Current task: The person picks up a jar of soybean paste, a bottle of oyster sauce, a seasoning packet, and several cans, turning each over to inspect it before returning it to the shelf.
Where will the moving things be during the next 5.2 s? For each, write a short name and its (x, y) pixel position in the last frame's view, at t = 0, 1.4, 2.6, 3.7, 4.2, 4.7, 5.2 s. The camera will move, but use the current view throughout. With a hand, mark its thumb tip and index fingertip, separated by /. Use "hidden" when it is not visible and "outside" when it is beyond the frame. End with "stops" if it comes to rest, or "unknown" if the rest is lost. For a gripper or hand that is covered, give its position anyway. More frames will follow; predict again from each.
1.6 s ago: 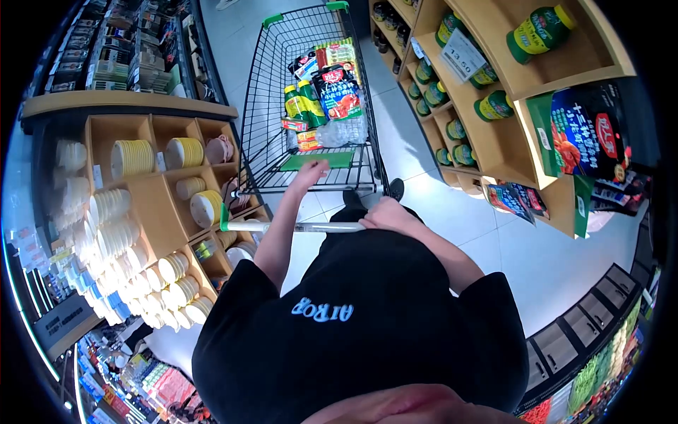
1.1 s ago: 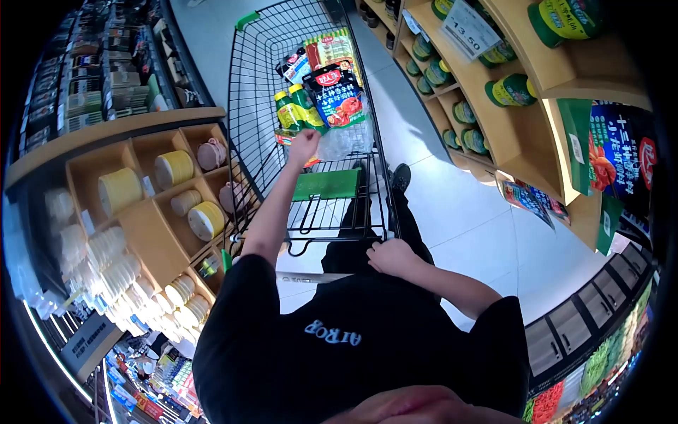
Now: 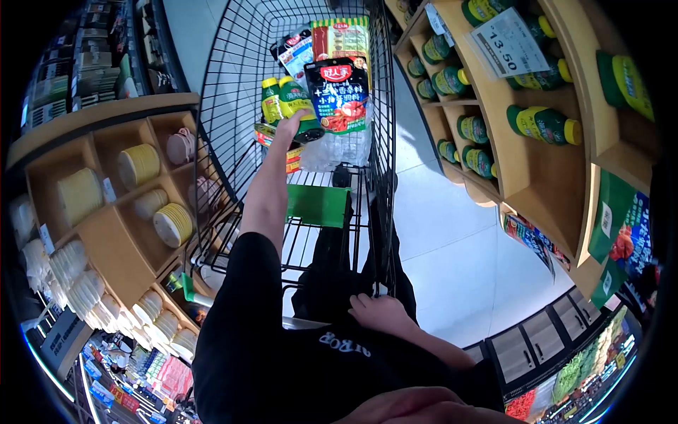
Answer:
green oyster sauce bottle with yellow cap: (300, 108) outside outside outside outside outside outside
left hand: (303, 111)/(299, 118) outside/(421, 418) outside outside outside outside outside
right hand: (353, 311)/(360, 303) outside/(438, 405) outside outside outside outside outside

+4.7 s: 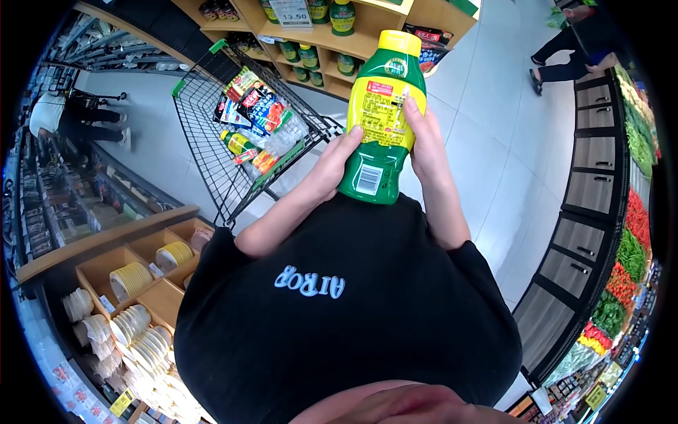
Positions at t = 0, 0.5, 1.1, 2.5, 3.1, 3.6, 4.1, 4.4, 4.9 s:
green oyster sauce bottle with yellow cap: (383, 119) (375, 128) (361, 132) (351, 122) (370, 124) (344, 126) (324, 125) (323, 121) (286, 122)
left hand: (355, 125)/(380, 132) (341, 133)/(372, 134) (330, 144)/(357, 137) (305, 126)/(372, 144) (361, 159)/(373, 141) (338, 161)/(347, 140) (315, 161)/(311, 134) (299, 143)/(283, 114) (262, 133)/(257, 107)
right hand: (407, 99)/(392, 90) (418, 99)/(386, 93) (397, 97)/(367, 95) (425, 134)/(387, 83) (419, 117)/(387, 92) (391, 110)/(354, 99) (341, 109)/(335, 93) (339, 110)/(339, 95) (303, 113)/(303, 103)

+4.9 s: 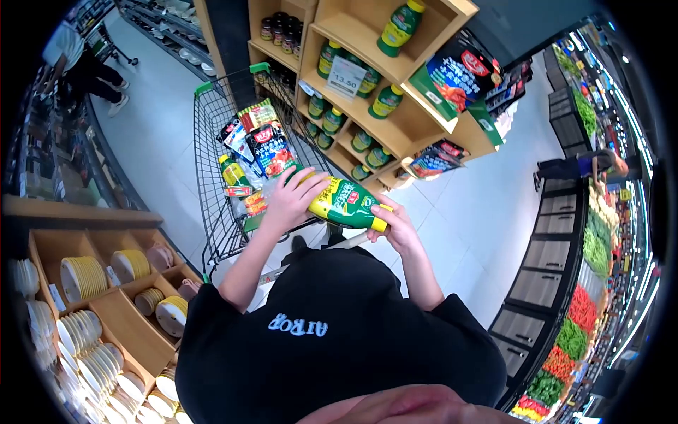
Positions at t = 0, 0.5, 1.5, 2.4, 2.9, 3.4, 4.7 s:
green oyster sauce bottle with yellow cap: (339, 201) (377, 140) (400, 124) (402, 118) stops
flat red and green fish can: (238, 192) (238, 192) (238, 192) (238, 192) (238, 192) (238, 192) (256, 196)
wire shopping cart with green trim: (254, 170) (262, 164) (269, 151) (266, 154) (267, 165) (268, 176) (275, 174)
left hand: (315, 204)/(328, 180) (323, 227)/(318, 215) (329, 207)/(331, 203) (326, 206)/(328, 204) (327, 216)/(329, 213) (302, 199)/(302, 199) (249, 196)/(245, 184)
right hand: (373, 209)/(366, 194) (385, 135)/(395, 127) (405, 111)/(411, 105) (338, 184)/(343, 167) (341, 196)/(344, 185) (345, 214)/(347, 207) (348, 227)/(347, 215)

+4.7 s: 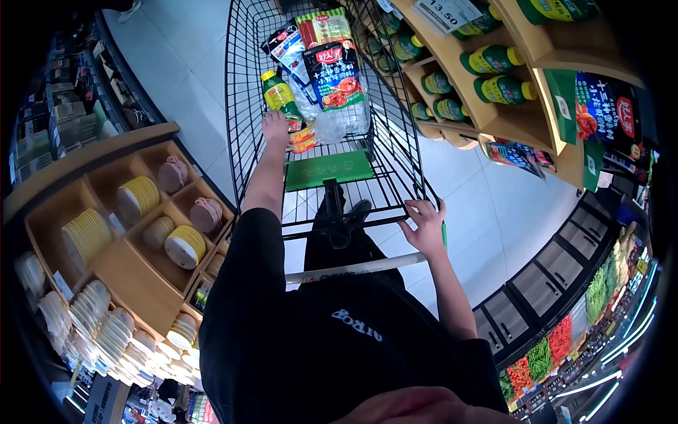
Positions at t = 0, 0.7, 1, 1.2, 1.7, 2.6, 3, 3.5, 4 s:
flat red and green fish can: (291, 125) (298, 115) (339, 125) (409, 201) (480, 327) hidden hidden hidden hidden
wire shopping cart with green trim: (321, 119) (319, 123) (318, 125) (324, 133) (324, 133) (328, 139) (326, 135) (330, 118) (338, 86)
left hand: (282, 128)/(278, 113) (294, 131)/(284, 120) (333, 143)/(319, 128) (391, 214)/(381, 192) (454, 322)/(473, 315) (293, 182)/(283, 164) (293, 165)/(286, 151) (302, 148)/(293, 142) (321, 70)/(308, 65)
right hand: (403, 224)/(407, 209) (403, 226)/(406, 211) (402, 225)/(406, 213) (398, 239)/(419, 206) (469, 324)/(496, 279) (425, 237)/(428, 233) (424, 236)/(425, 233) (425, 232)/(426, 234) (424, 231)/(424, 227)

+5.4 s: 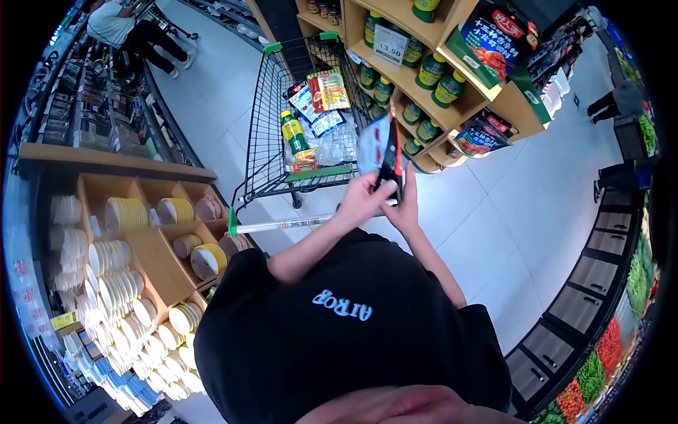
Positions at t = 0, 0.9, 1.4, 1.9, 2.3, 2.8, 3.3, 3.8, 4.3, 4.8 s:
black and blue crayfish seasoning packet: (381, 154) (494, 232) (507, 215) (459, 170) (463, 184) (488, 207) (490, 212) (483, 205) (482, 204) (480, 198)
wire shopping cart with green trim: (305, 129) (351, 160) (362, 141) stops
left hand: (390, 186)/(393, 182) (395, 205)/(378, 202) (502, 276)/(511, 242) (493, 260)/(505, 229) (487, 229)/(507, 220) (491, 258)/(493, 244) (487, 282)/(497, 258) (482, 276)/(490, 254) (485, 243)/(479, 247) (484, 232)/(468, 248)
right hand: (377, 199)/(409, 166) (501, 290)/(505, 275) (529, 298)/(530, 278) (488, 297)/(516, 278) (499, 283)/(504, 265) (507, 290)/(511, 283) (508, 297)/(517, 288) (505, 291)/(511, 281) (506, 287)/(510, 277) (511, 284)/(511, 272)

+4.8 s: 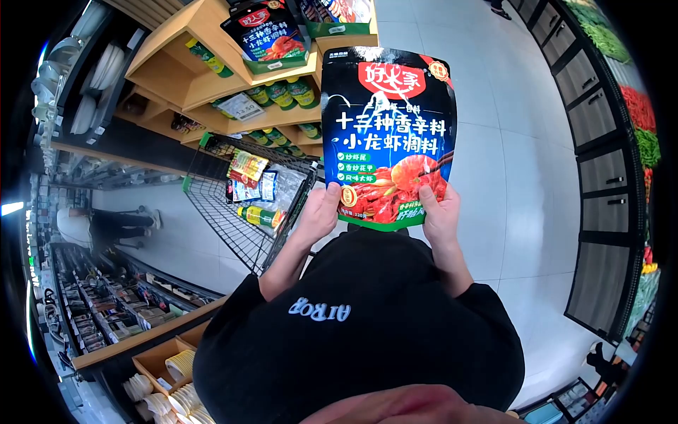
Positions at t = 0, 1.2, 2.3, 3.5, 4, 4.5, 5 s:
black and blue crayfish seasoning packet: (389, 138) (353, 120) (409, 142) (425, 137) (332, 141) (327, 139) (310, 107)
left hand: (332, 182)/(352, 201) (347, 183)/(345, 167) (367, 209)/(370, 188) (374, 223)/(365, 173) (321, 196)/(339, 182) (311, 180)/(322, 168) (297, 137)/(300, 130)
right hand: (422, 186)/(420, 175) (393, 208)/(409, 161) (461, 195)/(424, 159) (442, 204)/(426, 172) (380, 186)/(387, 157) (354, 170)/(356, 162) (344, 128)/(344, 127)

